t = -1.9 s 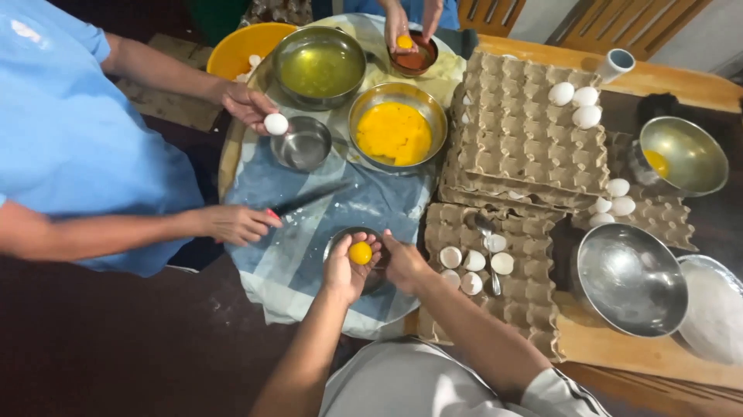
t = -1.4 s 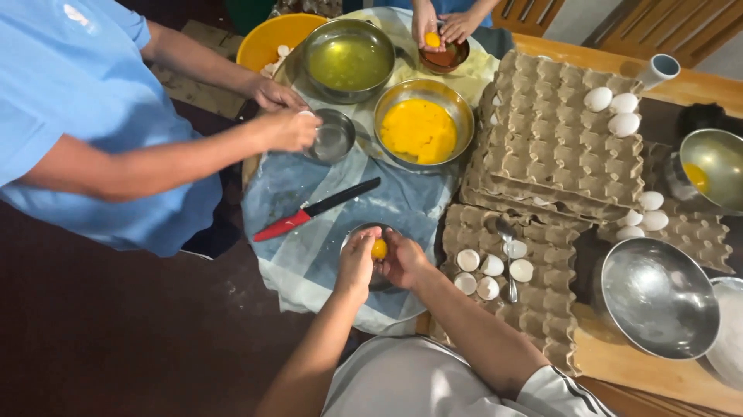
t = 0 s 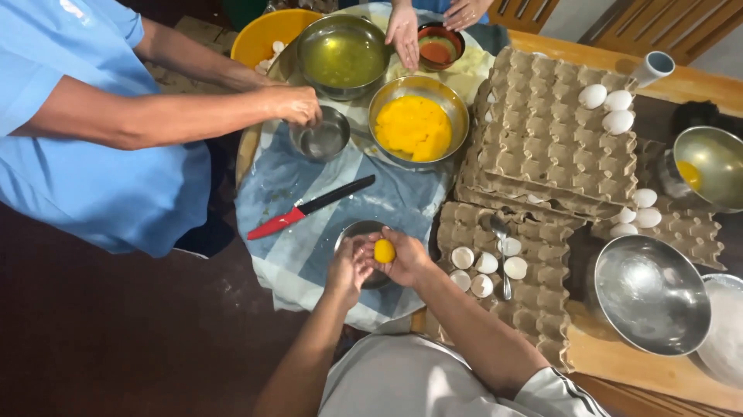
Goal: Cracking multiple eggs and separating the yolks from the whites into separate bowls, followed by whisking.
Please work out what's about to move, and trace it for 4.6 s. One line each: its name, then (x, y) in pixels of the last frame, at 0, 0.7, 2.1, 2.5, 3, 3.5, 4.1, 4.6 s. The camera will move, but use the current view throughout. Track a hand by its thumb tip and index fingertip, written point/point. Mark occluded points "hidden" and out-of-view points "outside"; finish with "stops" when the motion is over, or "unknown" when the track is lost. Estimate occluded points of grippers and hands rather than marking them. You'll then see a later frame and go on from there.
egg yolk: (384, 251) (369, 256) (367, 253) (352, 247) (390, 159) (402, 136) hidden hidden
left hand: (347, 237)/(363, 234) (354, 234)/(366, 234) (354, 236)/(371, 235) (341, 230)/(356, 227) (384, 146)/(390, 144) (395, 125)/(387, 128) (396, 118)/(406, 121) (382, 223)/(386, 217)
right hand: (384, 228)/(369, 239) (376, 219)/(359, 228) (397, 232)/(371, 245) (389, 244)/(379, 258) (375, 265)/(370, 257) (379, 261)/(367, 258) (380, 263)/(375, 249) (402, 257)/(397, 242)

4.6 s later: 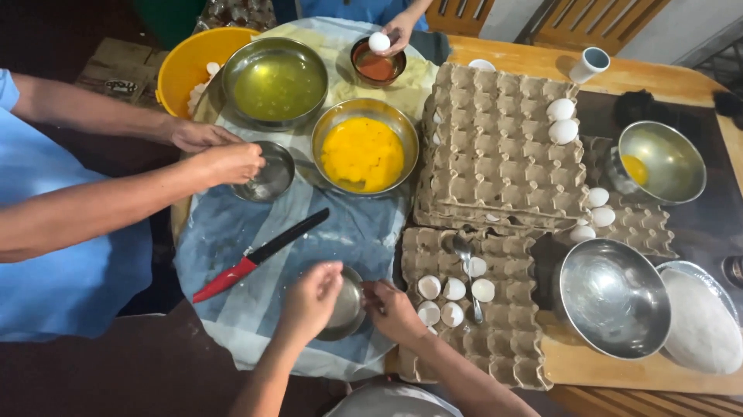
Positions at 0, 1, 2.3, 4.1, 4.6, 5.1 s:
small steel bowl: (334, 302) (333, 302) (333, 302) (282, 152) (254, 76) (255, 57)
left hand: (338, 277)/(342, 266) (341, 209)/(340, 209) (341, 205)/(344, 207) (280, 190)/(281, 183) (241, 104)/(237, 91) (217, 64)/(223, 69)
right hand: (366, 301)/(360, 285) (376, 297)/(373, 284) (384, 295)/(379, 284) (395, 294)/(389, 279) (399, 305)/(393, 283) (393, 309)/(386, 287)

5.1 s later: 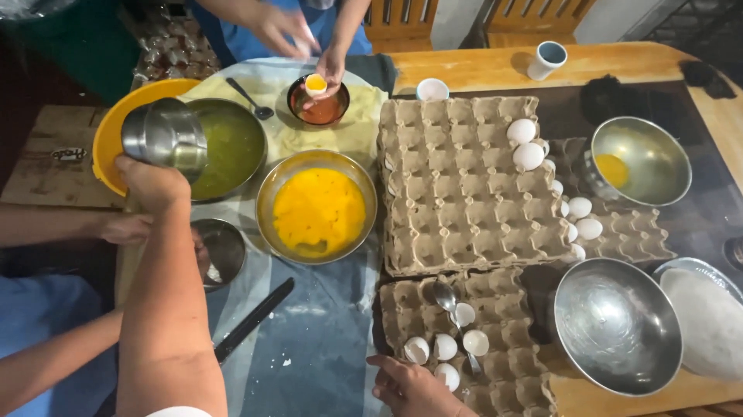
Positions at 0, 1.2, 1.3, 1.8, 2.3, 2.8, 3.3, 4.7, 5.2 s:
small steel bowl: (165, 140) (115, 107) (111, 131) (273, 327) (305, 387) stops
white egg: (528, 155) (528, 155) (528, 155) (528, 155) (528, 155) (528, 155) (525, 151) (397, 316) (324, 381)
left hand: (119, 160)/(135, 157) (112, 202)/(108, 166) (109, 162)/(129, 153) (265, 346)/(279, 346) (286, 397)/(252, 380) (486, 287)/(486, 253) (540, 161)/(544, 150) (398, 318)/(395, 304) (319, 382)/(326, 380)
right hand: (378, 392)/(368, 362) outside/(363, 387) outside/(362, 388) outside/(388, 405) (470, 394)/(469, 364) (472, 399)/(467, 372) (489, 393)/(482, 359) (501, 358)/(500, 352) (480, 364)/(487, 346)

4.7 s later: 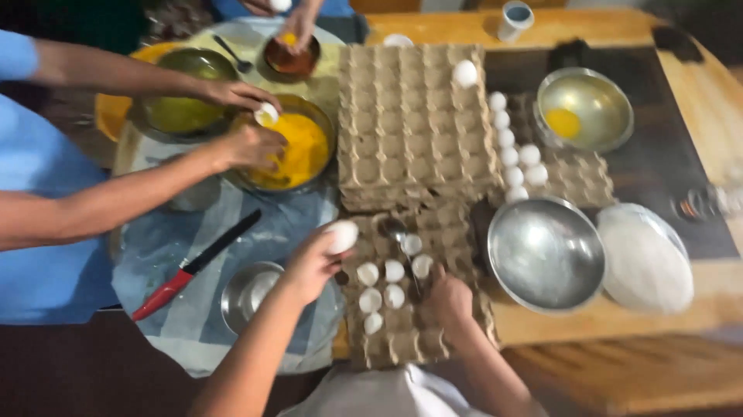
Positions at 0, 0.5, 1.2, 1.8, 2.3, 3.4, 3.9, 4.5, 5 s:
metal spoon: (405, 253) (406, 247) (417, 240) (410, 236) (298, 292) (265, 302) (302, 276) (381, 263) (373, 266)
white egg: (340, 236) (278, 296) (274, 290) (272, 290) (271, 286) (267, 284) (266, 286) (272, 285) (272, 282)
left hand: (337, 234)/(340, 227) (271, 293)/(279, 294) (279, 300)/(276, 279) (278, 297)/(270, 280) (281, 294)/(265, 275) (260, 288)/(275, 284) (268, 293)/(269, 279) (269, 293)/(266, 275) (267, 295)/(268, 268)
right hand: (437, 283)/(440, 281) (422, 291)/(431, 278) (431, 277)/(431, 276) (418, 260)/(409, 261) (323, 319)/(326, 312) (306, 323)/(304, 319) (342, 298)/(339, 294) (350, 291)/(358, 265) (272, 295)/(273, 269)

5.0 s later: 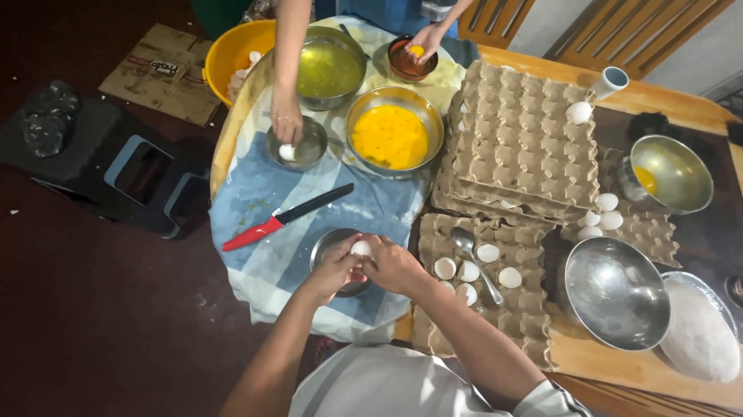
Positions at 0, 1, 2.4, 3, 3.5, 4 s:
white egg: (361, 249) (360, 245) (351, 250) stops
white eggshell half: hidden hidden (367, 237) (358, 254) (427, 254) (483, 255)
left hand: (362, 258)/(360, 236) (354, 247)/(358, 237) (340, 239)/(349, 236) (336, 241)/(346, 238) (333, 243)/(345, 239) (340, 242)/(350, 241)
right hand: (362, 260)/(364, 238) (361, 251)/(368, 237) (376, 244)/(370, 226) (368, 265)/(362, 246) (442, 286)/(441, 256) (358, 242)/(351, 230)

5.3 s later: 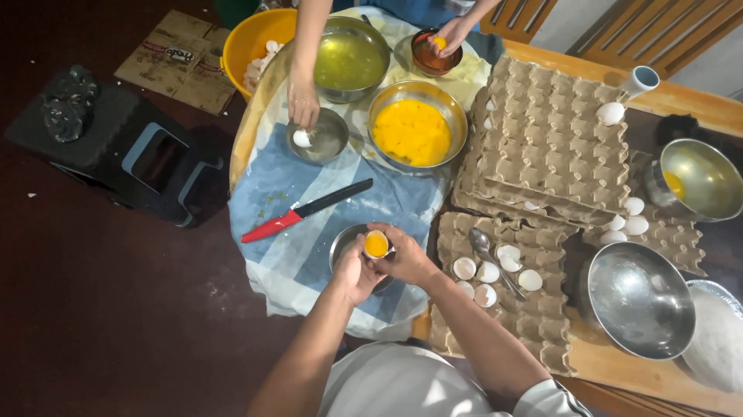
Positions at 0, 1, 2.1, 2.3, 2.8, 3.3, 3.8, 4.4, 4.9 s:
white egg: (376, 244) (382, 252) (396, 218) (415, 161) (421, 125) (423, 136) hidden hidden hidden
egg yolk: (376, 244) (382, 256) (381, 241) (397, 190) hidden hidden hidden hidden hidden
left hand: (360, 232)/(383, 234) (361, 238)/(372, 239) (373, 218)/(383, 219) (391, 167)/(401, 168) (403, 123)/(399, 128) (406, 105)/(392, 123) (414, 101)/(411, 123) (430, 105)/(418, 120) (410, 162)/(408, 139)
right hand: (372, 263)/(369, 224) (387, 266)/(371, 238) (391, 236)/(391, 195) (403, 174)/(414, 139) (413, 136)/(424, 109) (421, 148)/(421, 117) (436, 147)/(426, 118) (439, 148)/(423, 135) (442, 154)/(424, 134)

